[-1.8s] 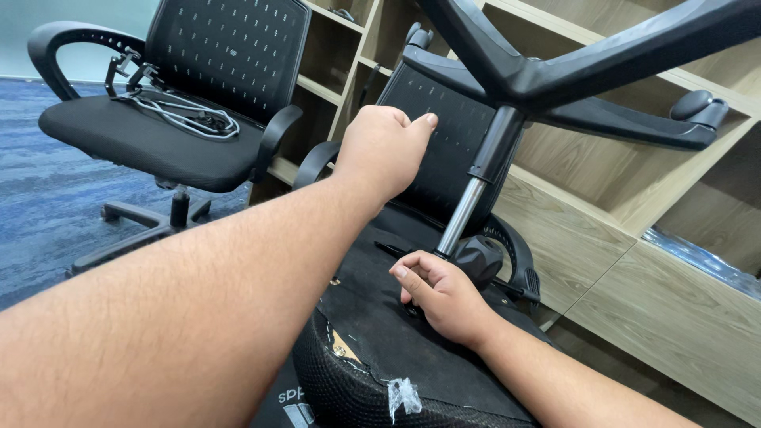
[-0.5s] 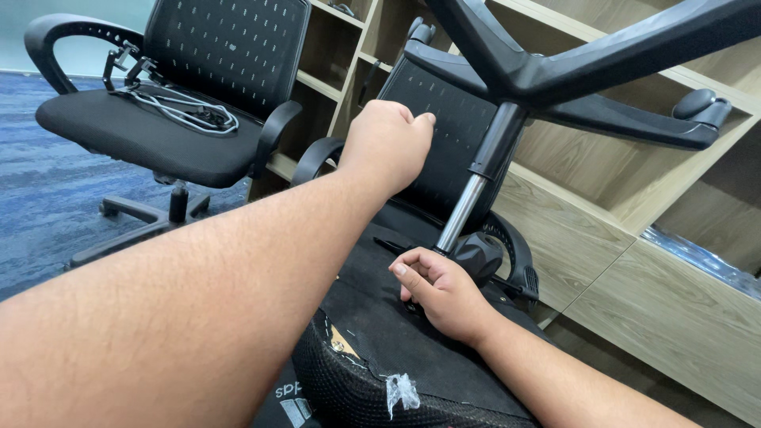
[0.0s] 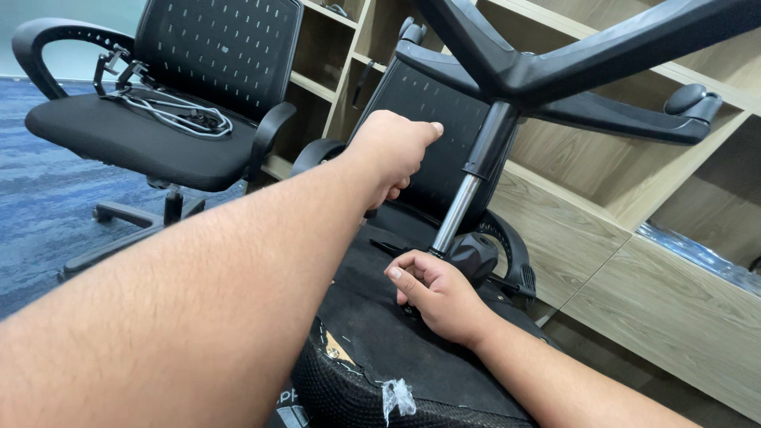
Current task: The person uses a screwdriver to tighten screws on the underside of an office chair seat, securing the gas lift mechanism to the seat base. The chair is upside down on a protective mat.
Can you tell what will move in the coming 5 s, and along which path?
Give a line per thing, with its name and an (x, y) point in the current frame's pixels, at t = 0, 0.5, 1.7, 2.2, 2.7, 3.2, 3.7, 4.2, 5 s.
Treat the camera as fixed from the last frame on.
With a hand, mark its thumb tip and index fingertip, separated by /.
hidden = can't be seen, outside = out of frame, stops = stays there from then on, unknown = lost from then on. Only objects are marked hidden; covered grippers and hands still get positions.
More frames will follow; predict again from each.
black-handled screwdriver: (371, 213) (366, 213) (595, 240) (558, 279) (548, 280) (532, 279) (523, 284) (518, 290) (523, 293)
left hand: (441, 126)/(422, 158) (432, 120)/(407, 147) (411, 271)/(392, 233) (476, 316)/(468, 322) (538, 319)/(532, 271) (502, 314)/(495, 275) (501, 313)/(494, 291) (500, 313)/(494, 293) (501, 314)/(498, 298)
right hand: (392, 274)/(388, 278) (394, 276)/(389, 278) (641, 227)/(684, 218) (587, 266)/(619, 257) (560, 273)/(568, 268) (548, 269)/(551, 272) (551, 276)/(553, 279) (550, 281)/(545, 287) (560, 283)/(557, 285)

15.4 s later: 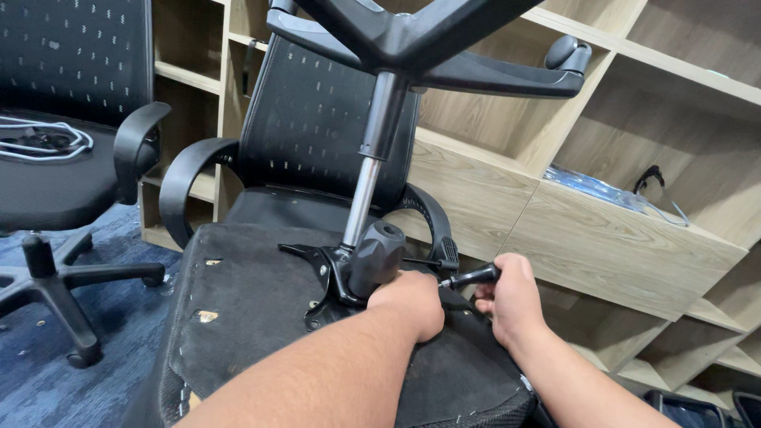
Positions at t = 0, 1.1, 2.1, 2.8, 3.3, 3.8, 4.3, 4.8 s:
right hand: (503, 257)/(497, 259) (495, 257)/(486, 258) (479, 257)/(483, 265) (482, 254)/(485, 265) (492, 252)/(492, 255) (497, 261)/(491, 261) (482, 253)/(485, 264) (490, 252)/(489, 257)

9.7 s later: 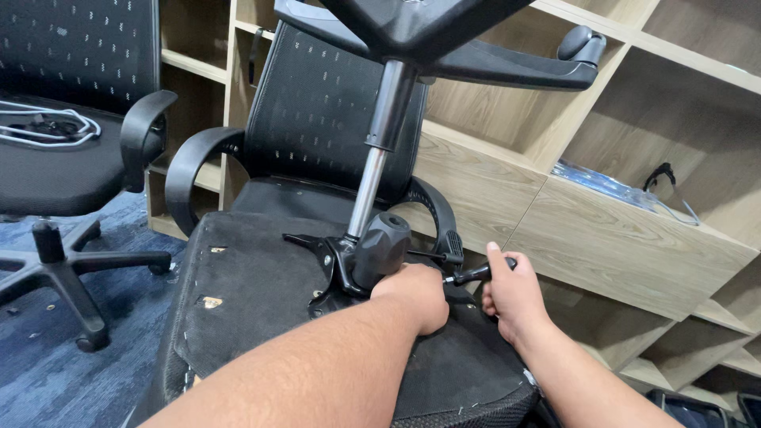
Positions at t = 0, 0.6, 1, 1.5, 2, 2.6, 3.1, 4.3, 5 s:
right hand: (492, 250)/(494, 260) (507, 255)/(507, 246) (507, 263)/(505, 253) (491, 250)/(489, 259) (493, 252)/(491, 256) (491, 246)/(491, 260) (496, 251)/(495, 258) (503, 264)/(500, 254) (507, 254)/(501, 255)

